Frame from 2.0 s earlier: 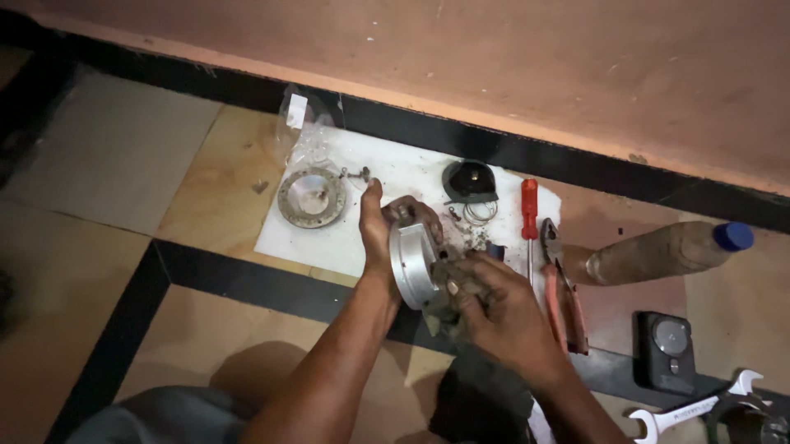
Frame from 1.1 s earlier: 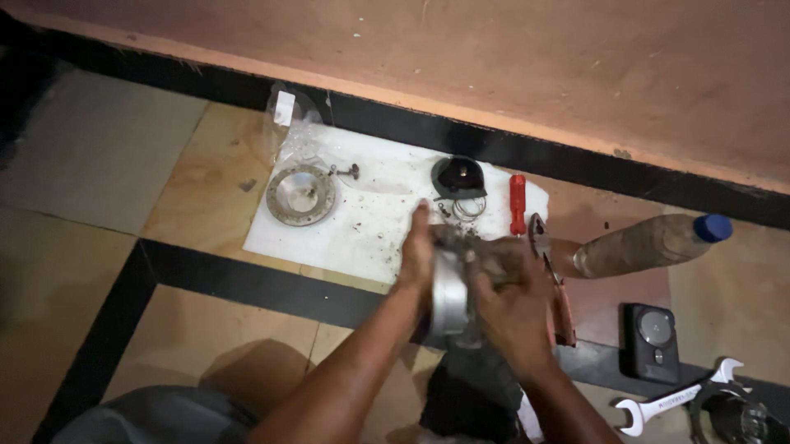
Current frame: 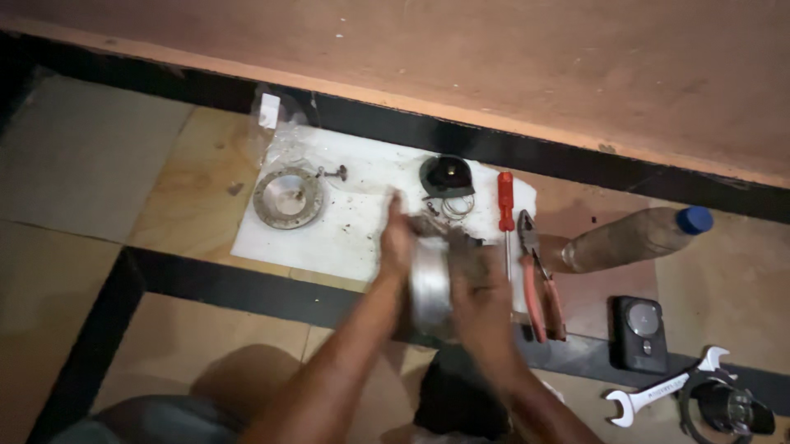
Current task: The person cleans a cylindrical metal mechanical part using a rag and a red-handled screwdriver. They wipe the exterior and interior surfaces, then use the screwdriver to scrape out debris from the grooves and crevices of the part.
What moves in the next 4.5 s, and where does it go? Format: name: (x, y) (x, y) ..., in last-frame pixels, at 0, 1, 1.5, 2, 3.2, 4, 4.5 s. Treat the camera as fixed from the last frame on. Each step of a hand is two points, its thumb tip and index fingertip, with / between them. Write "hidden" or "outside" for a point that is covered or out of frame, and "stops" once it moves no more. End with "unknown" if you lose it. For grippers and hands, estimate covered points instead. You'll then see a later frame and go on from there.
round silver metal housing: (430, 284) (410, 270) (419, 277) (428, 289) (426, 292) (434, 298) (432, 295)
olive green rag: (464, 274) (390, 343) stops
thin flat metal scraper blade: hidden (464, 265) (443, 271) (452, 266) (473, 262) (453, 256) (452, 256)
left hand: (382, 184)/(421, 210) (366, 186)/(414, 219) (380, 196)/(429, 220) (391, 186)/(441, 225) (415, 186)/(456, 221) (428, 196)/(456, 249) (424, 190)/(451, 245)
right hand: (454, 269)/(464, 250) (468, 265)/(471, 238) (443, 281)/(444, 276) (451, 274)/(450, 267) (476, 266)/(482, 260) (462, 265)/(466, 252) (455, 269)/(459, 255)

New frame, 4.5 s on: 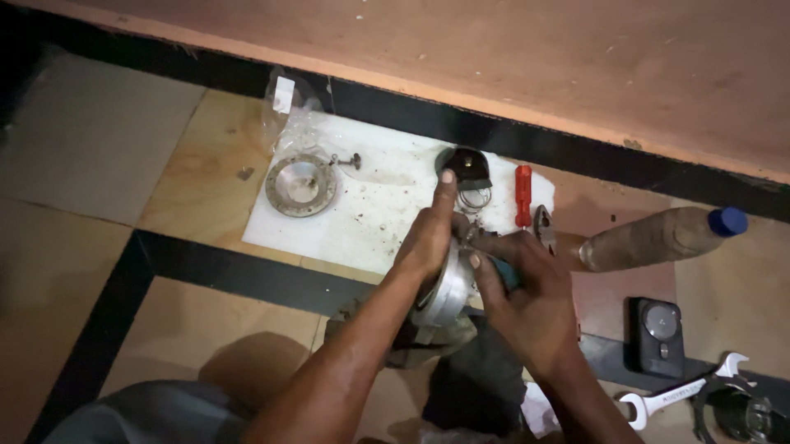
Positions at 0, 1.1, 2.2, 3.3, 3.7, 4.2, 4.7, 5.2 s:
round silver metal housing: (446, 287) (429, 253) (411, 230) (437, 218) (454, 225) (445, 207) (447, 207) (437, 216)
thin flat metal scraper blade: (470, 249) (443, 263) (465, 268) (500, 247) (487, 250) (462, 256) (460, 260) (456, 267)
left hand: (441, 180)/(465, 238) (373, 190)/(432, 207) (338, 188)/(408, 187) (422, 175)/(439, 168) (452, 181)/(452, 176) (453, 183)/(434, 157) (448, 183)/(434, 157) (419, 202)/(438, 154)
right hand: (473, 262)/(478, 248) (448, 279)/(455, 264) (476, 264)/(482, 257) (507, 255)/(506, 245) (504, 249)/(487, 244) (487, 263)/(476, 253) (488, 269)/(474, 258) (466, 271)/(473, 271)

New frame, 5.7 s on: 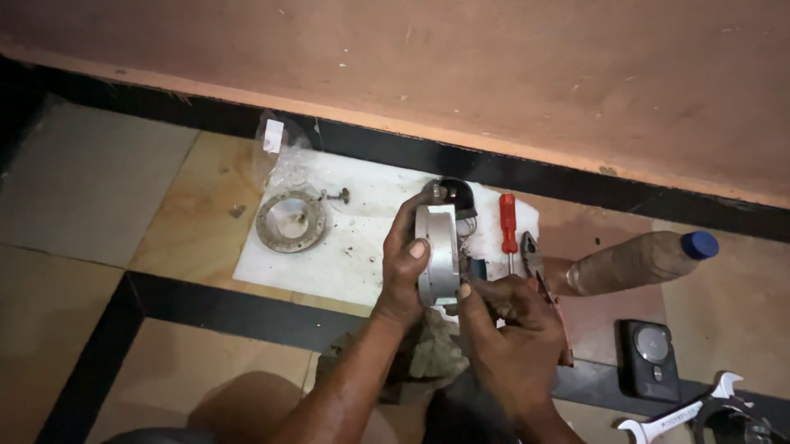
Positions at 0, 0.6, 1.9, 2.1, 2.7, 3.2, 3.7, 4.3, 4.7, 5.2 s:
round silver metal housing: (438, 254) (434, 251) (459, 267) (444, 259) (477, 279) (464, 267) (445, 254) (444, 267) stops
thin flat metal scraper blade: (457, 300) (459, 312) (483, 293) (472, 313) (505, 269) (491, 277) (494, 254) (482, 264) (462, 282) (492, 249)
left hand: (423, 246)/(439, 193) (422, 239)/(436, 196) (451, 260)/(460, 212) (442, 250)/(454, 208) (478, 266)/(482, 221) (462, 253)/(468, 215) (433, 220)/(468, 234) (435, 220)/(478, 245) (434, 221)/(481, 249) (417, 221)/(476, 240)
right hand: (466, 296)/(472, 291) (460, 290)/(466, 290) (489, 267)/(492, 260) (474, 279)/(477, 278) (507, 253)/(509, 254) (491, 271)/(492, 262) (506, 274)/(522, 243) (490, 271)/(487, 256) (483, 280)/(477, 272) (503, 259)/(508, 248)

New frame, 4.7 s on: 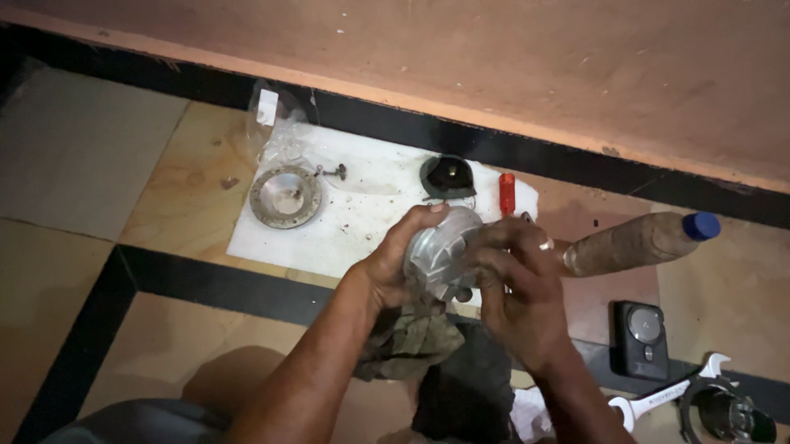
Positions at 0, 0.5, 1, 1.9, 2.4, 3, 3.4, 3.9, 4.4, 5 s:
round silver metal housing: (444, 250) (446, 249) (444, 255) (448, 263) (451, 274) (454, 270) (455, 259) (446, 257) (415, 269) (422, 263)
thin flat metal scraper blade: (463, 263) (494, 230) (476, 246) (476, 252) (478, 252) (485, 265) (503, 238) (495, 247) (476, 258) (450, 263)
left hand: (436, 201)/(483, 230) (419, 200)/(478, 221) (426, 207)/(481, 231) (435, 207)/(488, 241) (449, 225)/(490, 251) (441, 218)/(493, 250) (426, 210)/(491, 233) (414, 188)/(458, 228) (430, 292)/(399, 224) (433, 303)/(418, 217)
right hand: (485, 261)/(480, 253) (505, 241)/(511, 229) (481, 255)/(477, 242) (483, 271)/(480, 252) (488, 266)/(491, 253) (493, 273)/(492, 256) (507, 247)/(511, 231) (499, 249)/(493, 257) (486, 264)/(489, 263) (458, 267)/(457, 257)

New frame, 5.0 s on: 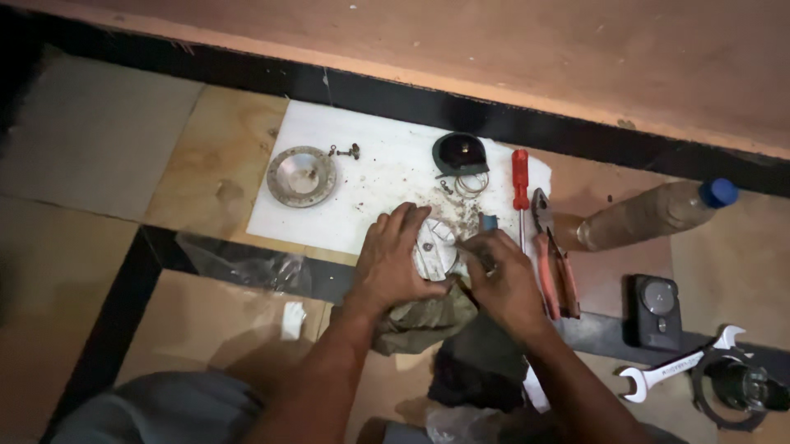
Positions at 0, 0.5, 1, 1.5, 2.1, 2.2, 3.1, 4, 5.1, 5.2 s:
thin flat metal scraper blade: (459, 250) (457, 268) (456, 237) (447, 280) (442, 261) (442, 274) (444, 244) (442, 244) (466, 236) (449, 248)
right hand: (468, 254)/(466, 244) (455, 268)/(452, 256) (462, 243)/(463, 236) (445, 280)/(442, 272) (443, 265)/(436, 260) (439, 268)/(433, 263) (445, 253)/(440, 245) (449, 262)/(440, 251) (479, 243)/(464, 242) (471, 257)/(454, 248)

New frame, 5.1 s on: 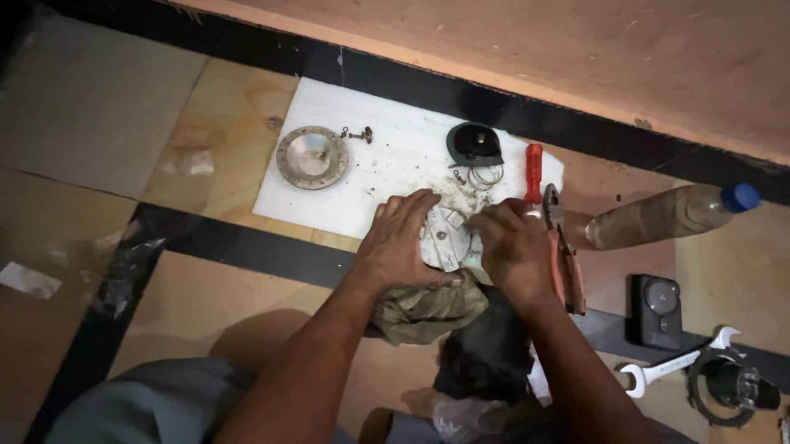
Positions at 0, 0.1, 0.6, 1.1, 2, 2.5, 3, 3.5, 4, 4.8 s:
round silver metal housing: (441, 237) (438, 236) (440, 236) (437, 236) (440, 237) (438, 237) (496, 204) (410, 161) (455, 207) (404, 185)
olive green rag: (426, 310) (426, 310) (426, 310) (426, 310) (426, 310) (426, 310) (426, 310) (423, 291) (509, 222) (467, 266)
thin flat metal scraper blade: (470, 224) (453, 236) (467, 225) (453, 236) (472, 222) (493, 219) (513, 260) (513, 231) hidden hidden
left hand: (450, 285)/(430, 194) (448, 285)/(430, 193) (447, 286)/(430, 193) (446, 284)/(429, 193) (450, 287)/(430, 194) (448, 286)/(426, 191) (492, 220)/(449, 140) (348, 167)/(390, 132) (412, 187)/(444, 157) (345, 164)/(382, 136)
right hand: (485, 231)/(470, 229) (477, 244)/(460, 235) (478, 231)/(464, 229) (474, 242)/(460, 235) (485, 239)/(473, 230) (503, 239)/(492, 220) (538, 196)/(499, 215) (477, 286)/(474, 276) (524, 233)/(548, 181) (514, 242)/(517, 211)

